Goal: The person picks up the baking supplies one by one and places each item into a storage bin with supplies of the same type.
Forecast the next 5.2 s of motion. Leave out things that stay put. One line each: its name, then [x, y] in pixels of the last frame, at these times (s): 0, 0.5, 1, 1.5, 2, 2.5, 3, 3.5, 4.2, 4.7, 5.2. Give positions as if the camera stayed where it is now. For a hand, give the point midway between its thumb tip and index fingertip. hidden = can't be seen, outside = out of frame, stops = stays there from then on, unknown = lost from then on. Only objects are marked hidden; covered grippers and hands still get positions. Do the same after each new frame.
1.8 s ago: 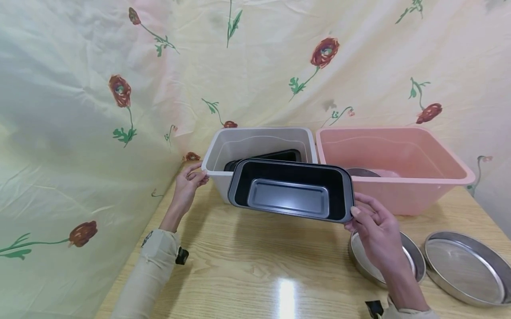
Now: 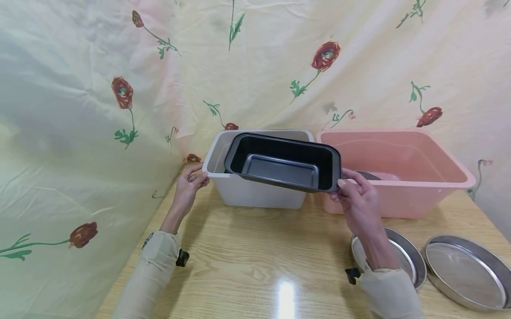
black rectangular loaf pan: [283, 163] [281, 160] [279, 154] [275, 152] [270, 151] [267, 152] [265, 156] [266, 165] stops
left hand: [214, 169] [214, 169] [214, 170] [214, 170] [214, 170] [214, 170] [214, 170] [214, 170] [214, 170] [212, 171] [222, 189]
right hand: [346, 174] [341, 169] [337, 163] [332, 158] [324, 155] [319, 155] [311, 154] [308, 152] [327, 162] [334, 172] [344, 184]

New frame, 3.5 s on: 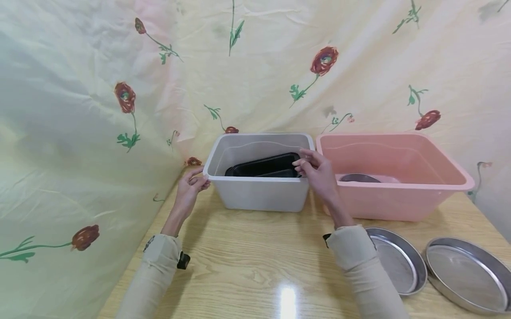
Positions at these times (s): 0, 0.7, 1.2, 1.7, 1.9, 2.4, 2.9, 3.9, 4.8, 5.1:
left hand: [215, 173] [215, 173] [213, 174] [223, 192] [235, 196] [270, 208] [295, 221] [323, 233] [343, 240] [345, 242]
right hand: [308, 155] [326, 164] [333, 174] [343, 186] [345, 191] [361, 201] [383, 210] [444, 211] [483, 199] [485, 197]

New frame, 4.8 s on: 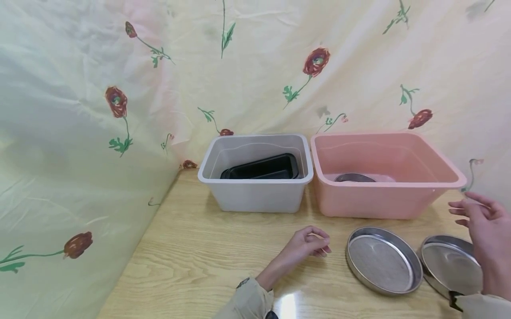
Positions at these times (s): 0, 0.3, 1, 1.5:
left hand: [338, 240] [340, 242] [347, 246] [355, 246]
right hand: [474, 197] [476, 195] [472, 186] [472, 185]

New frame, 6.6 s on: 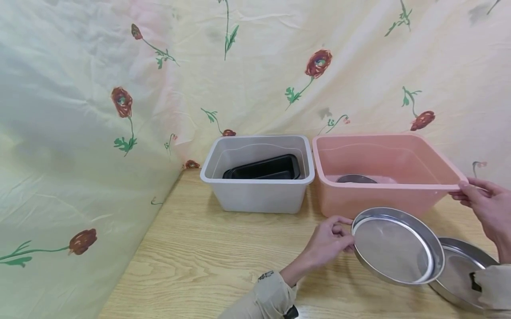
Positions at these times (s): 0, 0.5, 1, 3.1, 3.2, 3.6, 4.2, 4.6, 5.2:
round steel sieve: [398, 246] [399, 243] [403, 235] [390, 191] [389, 189] [387, 180] [381, 172] [380, 169] [378, 165]
left hand: [365, 232] [365, 226] [367, 220] [358, 183] [358, 181] [358, 175] [356, 168] [356, 166] [355, 162]

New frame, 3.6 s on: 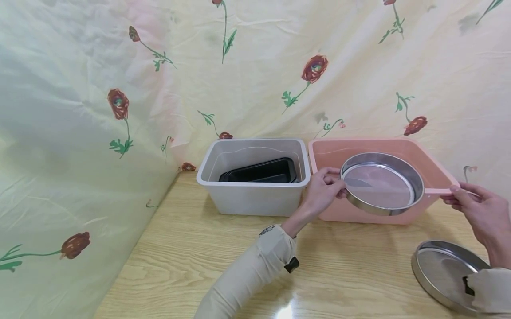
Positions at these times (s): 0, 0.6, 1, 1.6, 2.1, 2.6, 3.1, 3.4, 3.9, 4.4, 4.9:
round steel sieve: [382, 183] [376, 175] [375, 173] [373, 168] [366, 165] [365, 162] [363, 161] [363, 160] [356, 184] stops
left hand: [353, 178] [351, 171] [351, 169] [351, 165] [346, 162] [346, 159] [346, 158] [346, 157] [351, 156] [358, 160] [368, 166]

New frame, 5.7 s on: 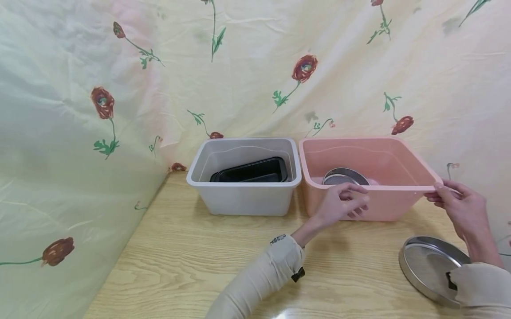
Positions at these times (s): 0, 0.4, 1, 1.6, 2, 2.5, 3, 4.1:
left hand: [377, 197] [383, 211] [392, 228] [399, 248] [400, 251] [403, 253] [407, 257] [416, 261]

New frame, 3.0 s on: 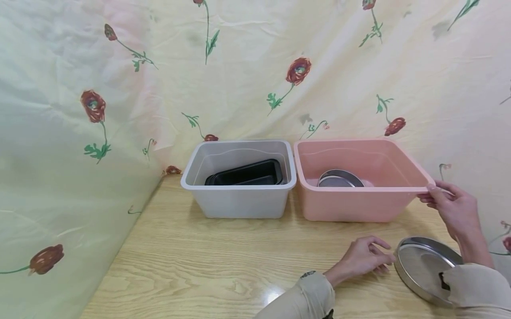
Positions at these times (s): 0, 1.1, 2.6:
left hand: [402, 254] [411, 259] [415, 258]

